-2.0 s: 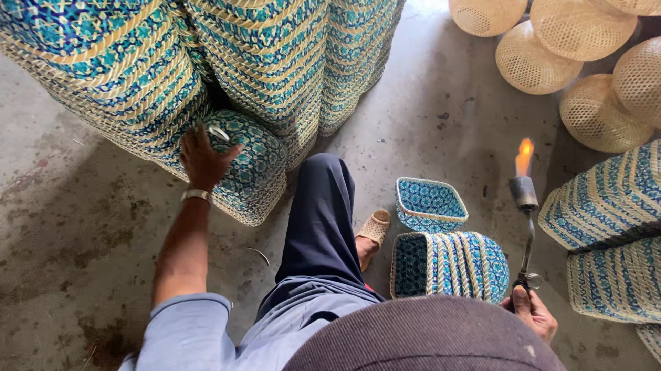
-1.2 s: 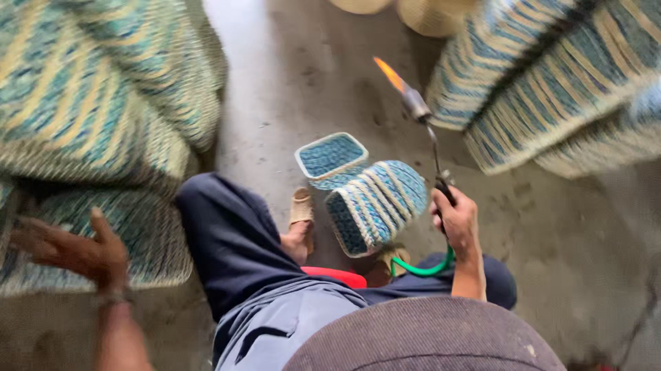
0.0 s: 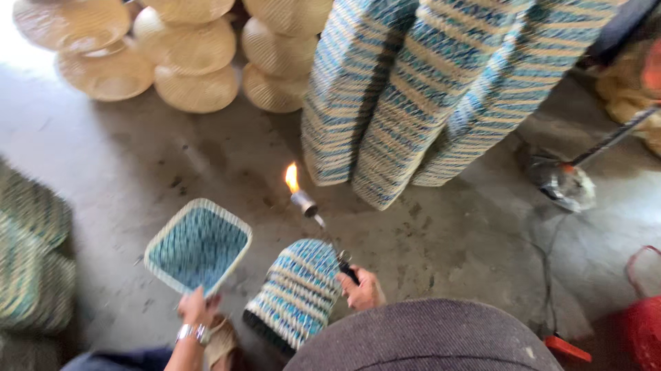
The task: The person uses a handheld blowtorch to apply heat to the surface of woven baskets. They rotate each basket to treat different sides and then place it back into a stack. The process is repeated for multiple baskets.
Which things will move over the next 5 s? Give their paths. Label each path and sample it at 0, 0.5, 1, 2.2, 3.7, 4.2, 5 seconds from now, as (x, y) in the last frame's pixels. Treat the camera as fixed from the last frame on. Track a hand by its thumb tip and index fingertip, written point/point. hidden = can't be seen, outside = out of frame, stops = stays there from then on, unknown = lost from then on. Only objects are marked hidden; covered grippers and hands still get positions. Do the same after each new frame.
handheld gas blowtorch: (325, 235) (279, 255) (283, 253) (293, 239) (276, 253) (240, 286) (331, 199)
blue patterned woven basket with loop handle: (198, 248) (165, 215) (162, 218) (200, 240) (218, 236) (222, 246) (282, 264)
left hand: (199, 277)/(198, 283) (170, 271)/(153, 260) (146, 281)/(123, 262) (144, 287)/(135, 259) (203, 292)/(203, 278) (214, 307)/(204, 289) (231, 329)/(231, 321)
right hand: (338, 275)/(339, 278) (306, 295)/(303, 287) (310, 289)/(308, 290) (319, 267)/(315, 271) (300, 294)/(300, 283) (273, 312)/(273, 301) (327, 249)/(335, 249)

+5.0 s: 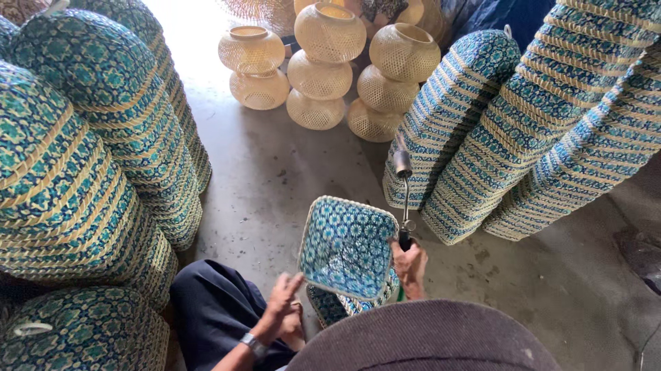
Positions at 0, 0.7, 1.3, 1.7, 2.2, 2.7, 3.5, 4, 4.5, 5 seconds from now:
handheld gas blowtorch: (406, 198) (370, 214) (332, 233) (329, 234) (329, 252) (346, 231) (362, 243) (360, 221) (346, 222) (389, 214)
blue patterned woven basket with loop handle: (348, 248) (317, 241) (300, 216) (280, 207) (267, 201) (271, 207) (276, 201) (286, 213) (310, 219) (319, 235)
left hand: (300, 275)/(298, 275) (292, 264)/(298, 260) (282, 247)/(280, 233) (271, 246)/(261, 232) (265, 241)/(252, 233) (268, 247)/(255, 237) (259, 228)/(257, 221) (260, 226)/(261, 225) (281, 226)/(285, 224) (282, 236)/(287, 243)
right hand: (392, 239)/(398, 243) (381, 253)/(380, 253) (349, 266)/(351, 265) (349, 267)/(352, 268) (358, 281)/(358, 282) (369, 260)/(369, 261) (384, 274)/(387, 287) (382, 255)/(381, 267) (365, 256)/(362, 256) (380, 256)/(391, 262)

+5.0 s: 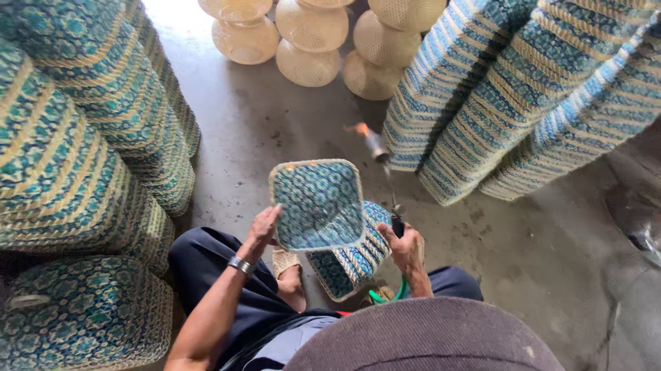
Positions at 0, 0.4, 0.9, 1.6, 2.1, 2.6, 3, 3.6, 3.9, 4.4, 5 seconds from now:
handheld gas blowtorch: (390, 183) (385, 181) (382, 180) (359, 202) (366, 204) (359, 206) (344, 218) (359, 210) (359, 206) (350, 202) (347, 204)
blue patterned woven basket with loop handle: (317, 205) (339, 214) (326, 204) (259, 191) (251, 180) (246, 150) (247, 149) (247, 162) (252, 175) (260, 192) (273, 188)
left hand: (279, 208)/(285, 214) (298, 223)/(300, 223) (315, 239)/(316, 235) (215, 172)/(222, 176) (197, 198)/(190, 175) (209, 178)/(224, 168) (214, 178)/(229, 164) (190, 168)/(196, 184) (198, 167)/(203, 186) (227, 174)/(227, 182) (247, 191)/(254, 191)
right hand: (381, 227)/(392, 232) (378, 222)/(393, 226) (390, 212)/(399, 223) (395, 239)/(398, 258) (399, 239)/(401, 256) (387, 243)/(390, 258) (375, 247)/(376, 258) (392, 240)/(396, 257) (392, 237)/(395, 254) (388, 232)/(385, 242) (383, 232)/(378, 239)

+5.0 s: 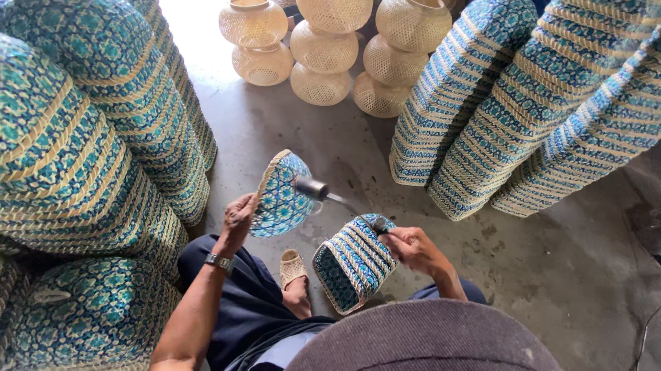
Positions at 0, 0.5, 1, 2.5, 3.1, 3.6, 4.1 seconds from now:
handheld gas blowtorch: (350, 208) (341, 214) (346, 208) (348, 203) (376, 210) (387, 195) (392, 181)
blue patterned woven basket with loop handle: (280, 194) (270, 186) (260, 183) (284, 183) (265, 167) (272, 197) (118, 266)
left hand: (255, 196)/(263, 196) (253, 197)/(253, 188) (236, 194)/(241, 192) (257, 192)/(262, 192) (231, 188)/(233, 187) (240, 209)/(239, 201) (64, 328)/(69, 313)
right hand: (385, 235)/(380, 243) (372, 245)/(372, 254) (378, 237)/(376, 246) (387, 231)/(383, 238) (405, 234)/(408, 249) (408, 230)/(405, 228) (412, 218)/(409, 221)

